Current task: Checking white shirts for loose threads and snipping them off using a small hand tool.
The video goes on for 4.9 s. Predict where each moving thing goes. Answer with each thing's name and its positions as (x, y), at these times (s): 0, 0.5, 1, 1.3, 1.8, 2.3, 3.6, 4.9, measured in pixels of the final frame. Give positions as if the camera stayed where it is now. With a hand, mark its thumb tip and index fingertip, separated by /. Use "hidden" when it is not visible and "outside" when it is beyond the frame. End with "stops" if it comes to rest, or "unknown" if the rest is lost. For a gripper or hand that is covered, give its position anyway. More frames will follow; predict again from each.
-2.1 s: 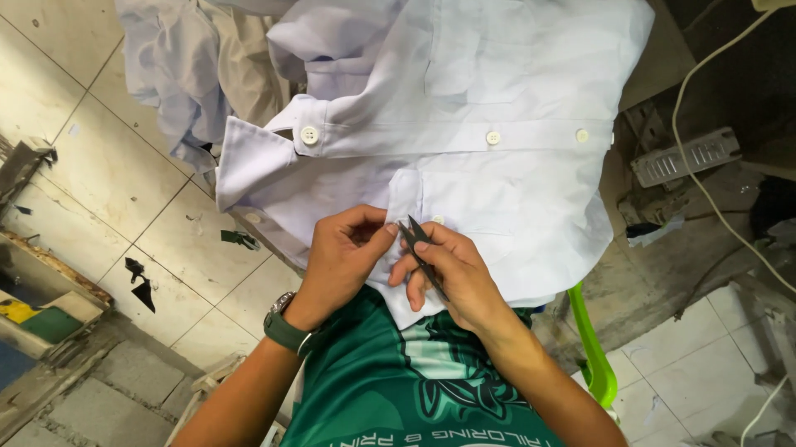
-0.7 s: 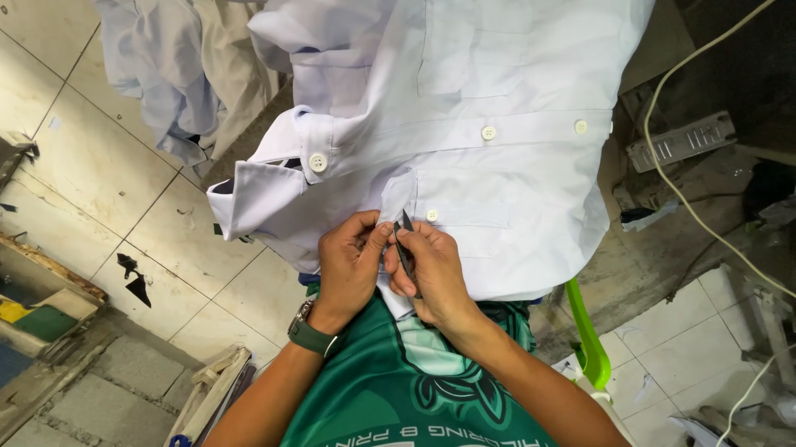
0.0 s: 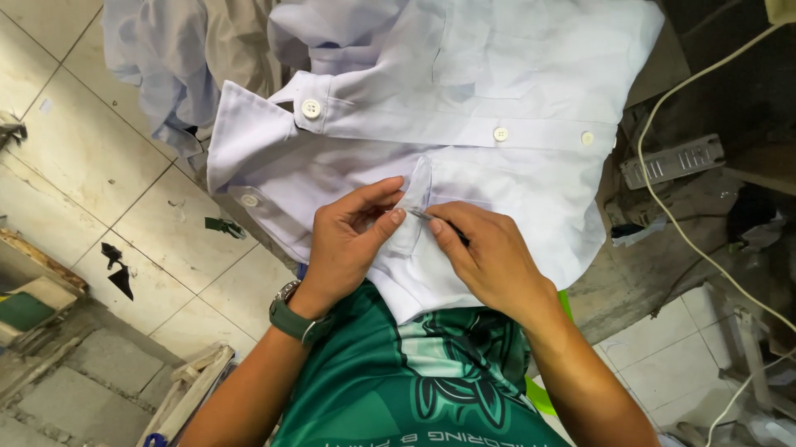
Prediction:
white button-up shirt: (442, 143) (442, 142) (440, 141) (437, 142) (437, 143) (443, 143) (438, 148) (413, 146)
black thread snips: (442, 223) (456, 220) (452, 216) (514, 216) (519, 214) (563, 211) (488, 220) (473, 265)
left hand: (407, 211)/(403, 175) (425, 217)/(397, 150) (418, 210)/(389, 146) (392, 193)/(386, 172) (440, 227)/(472, 221) (420, 238)/(437, 198) (445, 199)/(432, 203) (433, 146)/(467, 134)
right hand: (432, 215)/(416, 214) (440, 216)/(430, 211) (437, 211)/(431, 215) (491, 212)/(483, 219) (537, 194)/(500, 196) (569, 199)/(554, 190) (471, 229)/(482, 226) (459, 275)/(471, 275)

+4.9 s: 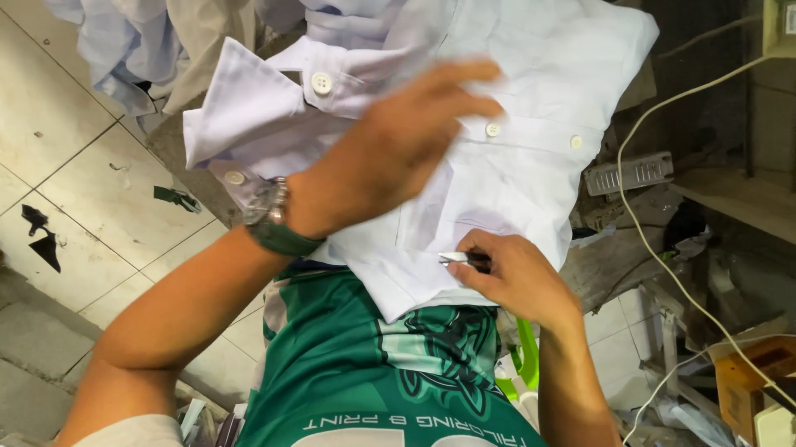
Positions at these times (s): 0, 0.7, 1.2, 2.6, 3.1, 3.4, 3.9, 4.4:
black thread snips: (465, 260) (482, 226) (462, 202) (507, 211) (463, 215) (486, 262) (533, 252) (529, 235)
left hand: (456, 134)/(496, 125) (400, 197)/(395, 206) (429, 187)/(418, 188) (411, 202)/(400, 206) (439, 208)/(429, 212) (416, 163)/(461, 143) (477, 222)/(470, 218) (484, 219)/(474, 216)
right hand: (451, 269)/(462, 270) (468, 234)/(467, 212) (443, 202)/(455, 200) (485, 211)/(499, 207) (439, 222)/(455, 218) (463, 269)/(478, 264) (505, 250)/(521, 250) (509, 237)/(527, 233)

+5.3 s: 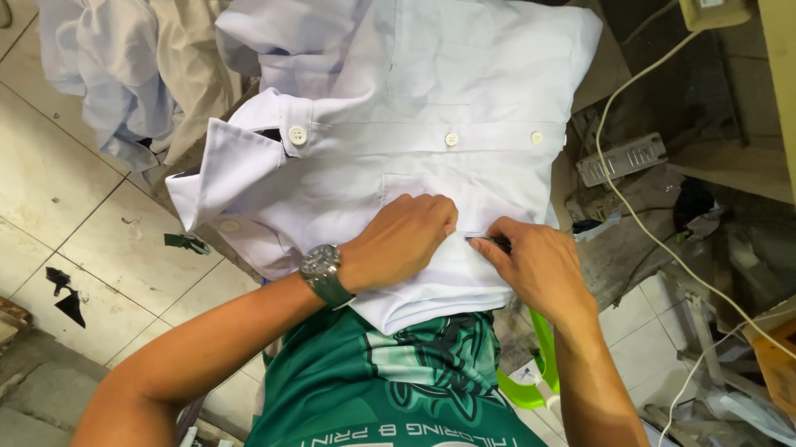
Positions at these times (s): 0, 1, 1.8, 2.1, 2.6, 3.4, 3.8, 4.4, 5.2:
black thread snips: (491, 241) (470, 237) (475, 226) (472, 222) (424, 251) (422, 243) (415, 243) (444, 238) (445, 242)
left hand: (449, 226)/(441, 232) (422, 234)/(422, 226) (403, 161)/(415, 144) (381, 262)/(404, 262) (369, 251)/(373, 242) (373, 246)/(372, 239) (376, 226)/(380, 228) (377, 228)/(379, 228) (369, 238)/(368, 236)
right hand: (476, 242)/(489, 241) (451, 245)/(469, 236) (453, 231)/(469, 225) (451, 226)/(463, 217) (407, 263)/(417, 241) (402, 256)/(415, 242) (398, 252)/(410, 239) (419, 244)/(432, 241) (419, 247)/(432, 246)

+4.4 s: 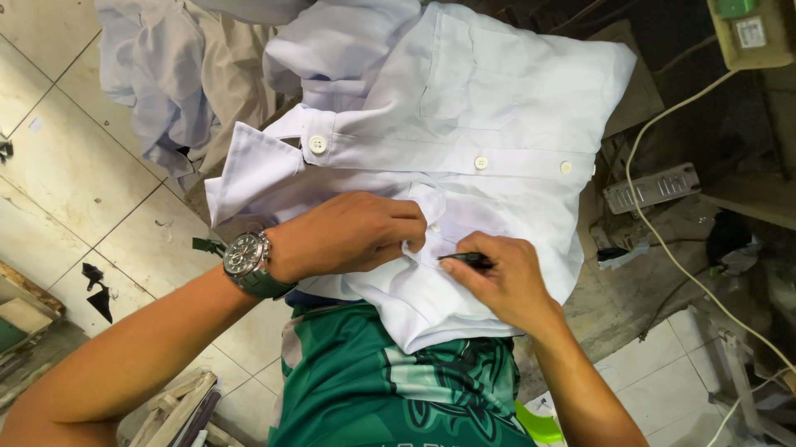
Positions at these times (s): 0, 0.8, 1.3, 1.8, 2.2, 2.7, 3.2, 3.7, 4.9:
black thread snips: (468, 260) (469, 264) (487, 230) (517, 225) (496, 228) (479, 218) (482, 211) (527, 196) (462, 228)
left hand: (402, 246)/(405, 247) (394, 256)/(395, 254) (427, 273)/(419, 256) (441, 206)/(437, 193) (447, 195)/(439, 199) (443, 198)/(439, 200) (428, 181)/(429, 187) (416, 215)/(414, 218) (398, 241)/(396, 233)
right hand: (442, 264)/(456, 261) (443, 267)/(456, 267) (483, 228)/(478, 240) (512, 219)/(502, 234) (486, 228)/(488, 224) (467, 214)/(471, 226) (472, 207)/(470, 214) (529, 192)/(518, 210) (449, 237)/(459, 230)

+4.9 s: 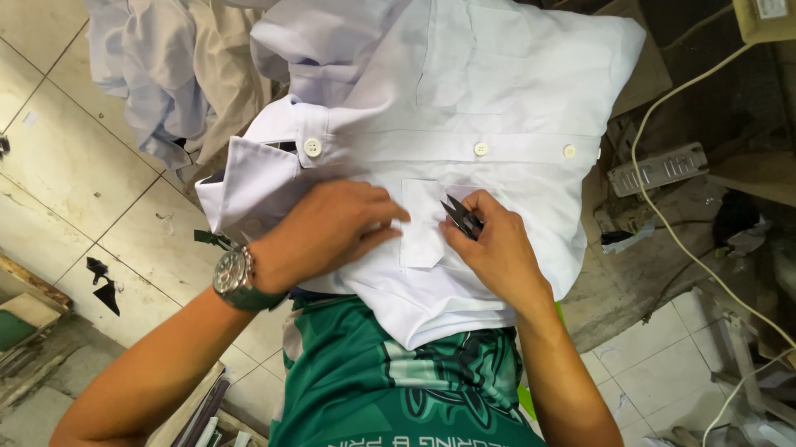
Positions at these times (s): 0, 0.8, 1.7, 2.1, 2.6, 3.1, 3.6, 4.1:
white button-up shirt: (429, 159) (428, 160) (428, 160) (435, 174) (429, 195) (417, 185) (410, 175) (438, 201)
black thread snips: (463, 217) (451, 217) (489, 183) (470, 111) (462, 226) (445, 182) (448, 98) (608, 201)
left hand: (396, 233)/(394, 225) (400, 295)/(411, 274) (382, 182)/(379, 159) (323, 216)/(316, 180) (364, 174)/(374, 126) (354, 107)/(350, 111) (372, 104)/(364, 3) (464, 225)/(520, 164)
right hand: (449, 227)/(459, 219) (429, 227)/(441, 199) (470, 175)/(472, 176) (429, 121)/(445, 92) (431, 233)/(434, 229) (439, 179)/(430, 162) (409, 97)/(434, 78) (555, 173)/(560, 182)

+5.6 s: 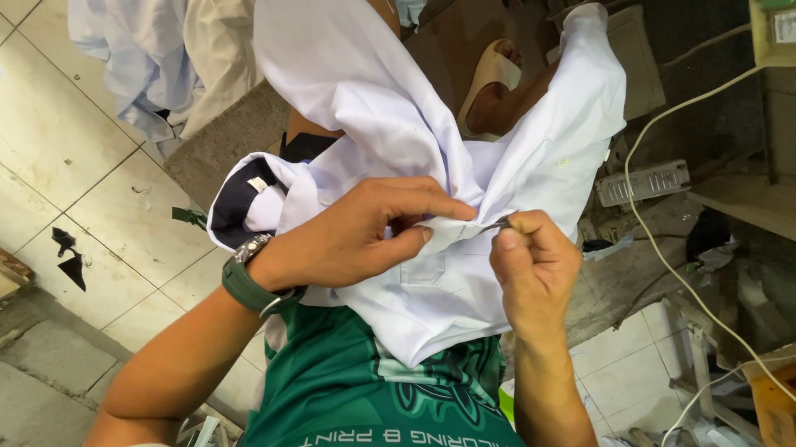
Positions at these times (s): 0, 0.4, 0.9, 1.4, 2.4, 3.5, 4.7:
black thread snips: (504, 225) (493, 240) (516, 225) (564, 193) (510, 201) (487, 186) (519, 218)
left hand: (428, 232)/(477, 215) (424, 228)/(470, 211) (423, 225)/(472, 210) (448, 163)/(455, 81) (449, 167)/(467, 96) (446, 170)/(456, 111) (404, 171)/(417, 110)
right hand: (505, 231)/(500, 240) (473, 235)/(485, 243) (520, 226)/(517, 241) (519, 181)/(533, 175) (472, 174)/(484, 159) (483, 180)/(482, 201) (471, 197)/(501, 173)

